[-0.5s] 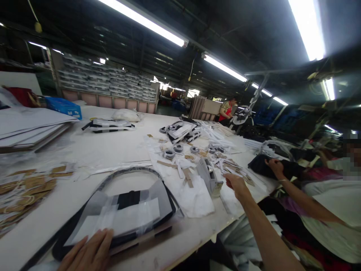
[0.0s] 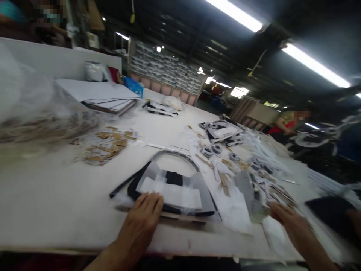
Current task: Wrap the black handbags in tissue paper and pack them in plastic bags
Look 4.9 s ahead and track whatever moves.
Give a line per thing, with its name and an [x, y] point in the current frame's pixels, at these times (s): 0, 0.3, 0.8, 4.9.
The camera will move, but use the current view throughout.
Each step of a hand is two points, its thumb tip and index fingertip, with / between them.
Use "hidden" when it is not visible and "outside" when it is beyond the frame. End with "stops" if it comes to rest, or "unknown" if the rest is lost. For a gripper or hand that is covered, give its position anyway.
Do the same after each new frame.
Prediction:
piece of clear tape: [266, 207] [180, 183] [160, 175] hidden
left hand: [152, 209]/[162, 199] [153, 210]/[162, 199] [154, 210]/[161, 197] [128, 174]/[133, 173]
right hand: [267, 202]/[265, 204] [182, 183]/[186, 186] [159, 185]/[161, 171] [160, 270]/[174, 223]

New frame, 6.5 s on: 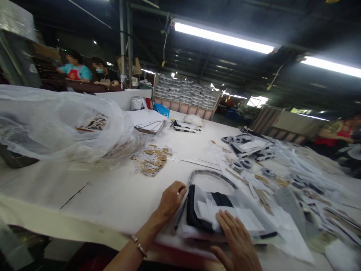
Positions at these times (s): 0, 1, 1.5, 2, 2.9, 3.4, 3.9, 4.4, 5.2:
hang tag with string: hidden hidden [137, 163] [149, 168] [174, 182] [188, 175] [193, 174] [201, 178] [194, 181]
left hand: [188, 189]/[190, 189] [141, 173]/[143, 170] [138, 167]/[136, 170] [149, 152]/[145, 157] [177, 192]/[179, 182] [162, 182]/[162, 186] [191, 181]/[192, 169] [192, 174]/[194, 177] [190, 178]/[193, 177]
right hand: [216, 239]/[219, 215] [236, 226]/[225, 217] unknown

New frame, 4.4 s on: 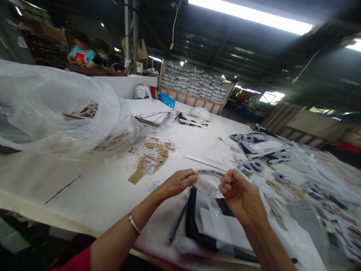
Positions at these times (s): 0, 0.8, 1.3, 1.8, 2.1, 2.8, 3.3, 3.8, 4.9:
hang tag with string: [206, 187] [197, 184] [197, 187] [194, 186] [191, 186] [196, 190] [190, 186] [189, 193] [188, 185]
left hand: [195, 178]/[198, 181] [192, 181]/[196, 179] [188, 182]/[189, 183] [187, 177]/[187, 180] [188, 174]/[186, 177] [191, 185]/[188, 189] [191, 179]/[190, 181] [193, 183]/[194, 184] [184, 180]/[185, 182]
right hand: [235, 170]/[232, 176] [196, 186]/[196, 187] [196, 190]/[194, 189] [198, 187]/[199, 183] [194, 185]/[196, 185] [199, 193]/[203, 194] [189, 184]/[191, 186] [188, 188]/[186, 181] [193, 181]/[193, 183]

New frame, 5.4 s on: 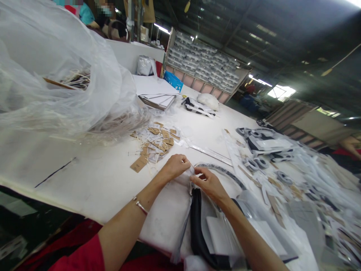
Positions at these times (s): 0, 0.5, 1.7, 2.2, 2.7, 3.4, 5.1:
black handbag wrapped in tissue: [232, 230] [232, 230] [241, 236] [245, 237] [248, 239] [259, 253] [225, 189]
hang tag with string: [189, 173] [186, 177] [182, 201] [177, 203] [178, 204] [171, 212] hidden
coiled strap in plastic wrap: [253, 165] [253, 165] [253, 165] [253, 165] [253, 165] [253, 165] [245, 161]
left hand: [186, 165]/[187, 167] [184, 168]/[184, 168] [196, 188]/[186, 192] [199, 192]/[192, 196] [198, 197]/[192, 198] [188, 210]/[183, 207] [194, 167]/[195, 168]
right hand: [192, 177]/[192, 171] [194, 182]/[193, 180] [194, 179]/[197, 187] [192, 182]/[198, 195] [195, 182]/[199, 194] [198, 230]/[200, 201] [248, 164]/[248, 157]

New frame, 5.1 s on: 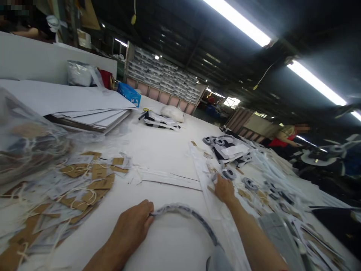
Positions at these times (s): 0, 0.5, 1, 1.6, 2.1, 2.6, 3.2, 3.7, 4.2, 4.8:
black handbag wrapped in tissue: [189, 263] outside outside outside outside outside outside outside outside outside
coiled strap in plastic wrap: [215, 179] [189, 229] [156, 257] [161, 238] [160, 241] [160, 239] [160, 231] [165, 229] [162, 231] [161, 235]
brown paper strip: hidden hidden hidden hidden hidden [215, 192] [235, 205] [217, 270] [174, 249] [174, 229]
left hand: [149, 218]/[150, 218] [150, 219]/[152, 217] [153, 217]/[151, 215] [159, 227]/[156, 219] [158, 224]/[156, 217] [155, 220]/[157, 217] [155, 214]/[156, 213] [157, 218]/[157, 211] [153, 222]/[156, 210] [149, 224]/[155, 216]
right hand: [218, 183]/[217, 173] [183, 207]/[184, 198] [158, 244]/[145, 233] [165, 220]/[163, 217] [162, 223]/[161, 213] [223, 197]/[222, 197] [235, 192]/[230, 193] outside/[196, 257] [160, 258]/[167, 250] [162, 250]/[165, 247]

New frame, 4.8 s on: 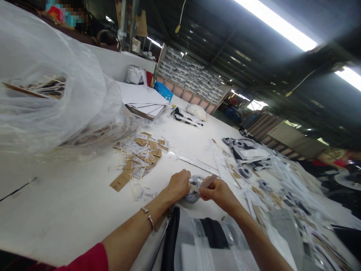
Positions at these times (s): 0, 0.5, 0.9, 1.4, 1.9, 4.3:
black handbag wrapped in tissue: [206, 242] [206, 242] [206, 241] [206, 231] hidden [207, 231]
coiled strap in plastic wrap: [192, 191] [192, 191] [192, 193] [189, 195] [191, 194] [186, 197]
brown paper strip: [207, 183] [204, 178] [196, 182] [195, 191] [198, 198] [192, 179]
right hand: [200, 191]/[201, 192] [200, 188]/[200, 188] [197, 187]/[194, 187] [193, 188]/[192, 185] [197, 185]/[194, 187] [189, 186]/[192, 183]

